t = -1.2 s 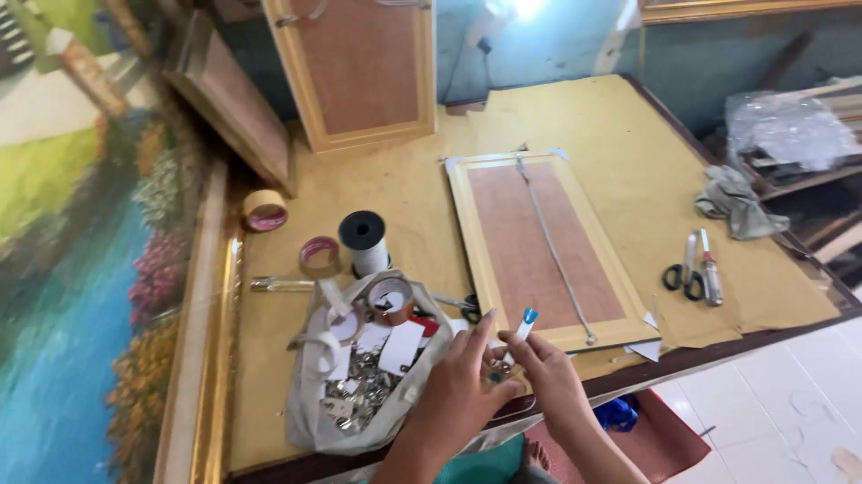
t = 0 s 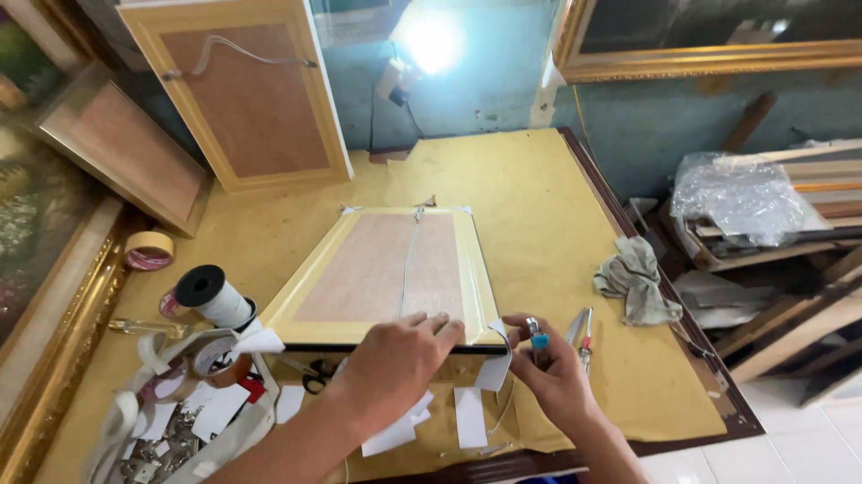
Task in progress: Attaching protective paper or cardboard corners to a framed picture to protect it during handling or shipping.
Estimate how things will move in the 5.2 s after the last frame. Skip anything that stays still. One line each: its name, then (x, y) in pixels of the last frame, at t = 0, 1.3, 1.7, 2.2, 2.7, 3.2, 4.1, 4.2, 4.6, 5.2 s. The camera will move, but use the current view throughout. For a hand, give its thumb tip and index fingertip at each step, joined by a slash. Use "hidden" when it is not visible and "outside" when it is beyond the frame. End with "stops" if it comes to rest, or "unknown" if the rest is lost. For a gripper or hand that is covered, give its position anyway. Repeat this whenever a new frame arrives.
black picture frame with photo: (391, 276) (366, 193) (295, 204) (278, 275) (295, 270) (291, 267) (264, 269) (262, 268) (253, 266) (263, 251)
metal stapler with blue tip: (537, 343) (487, 190) (477, 221) (409, 278) (401, 300) (393, 308) (368, 280) (354, 294) (352, 303) (374, 256)
white paper corner protector: (493, 371) (442, 133) (410, 229) (350, 349) (343, 349) (346, 343) (318, 350) (313, 352) (300, 354) (313, 317)
left hand: (413, 352)/(455, 337) (460, 133)/(437, 105) (418, 229)/(410, 219) (378, 326)/(374, 308) (370, 330)/(367, 313) (369, 326)/(367, 306) (360, 334)/(353, 302) (360, 329)/(337, 301) (351, 332)/(341, 270) (374, 303)/(352, 243)
right hand: (506, 352)/(505, 323) (474, 166)/(462, 131) (445, 252)/(446, 211) (413, 305)/(381, 247) (402, 341)/(371, 279) (400, 315)/(372, 292) (377, 328)/(369, 280) (368, 356)/(337, 280) (377, 329)/(328, 284) (383, 322)/(361, 232)

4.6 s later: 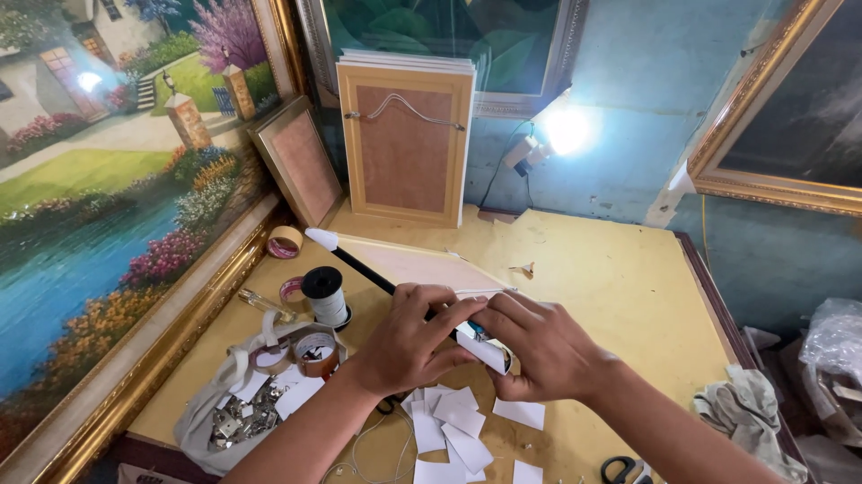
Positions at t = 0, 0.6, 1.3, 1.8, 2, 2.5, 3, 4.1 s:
black picture frame with photo: (411, 277) (420, 267) (522, 309) (509, 288) (499, 243) (482, 243) (513, 265) (524, 261)
metal stapler with blue tip: (480, 332) (511, 299) (547, 401) (562, 444) stops
white paper corner protector: (483, 352) (504, 332) (623, 384) (609, 323) (601, 243) hidden hidden hidden
left hand: (474, 357)/(480, 301) (500, 338)/(497, 281) (609, 381)/(610, 376) (529, 314)/(509, 275) (512, 254)/(496, 243) (352, 174)/(344, 206) (408, 200)/(397, 225) (414, 208)/(405, 227)
right hand: (493, 363)/(463, 310) (503, 358)/(501, 274) (569, 410)/(589, 387) (575, 325)/(580, 306) (577, 246)/(606, 211) (649, 265)/(654, 294) (659, 284)/(670, 323) (661, 294)/(646, 313)

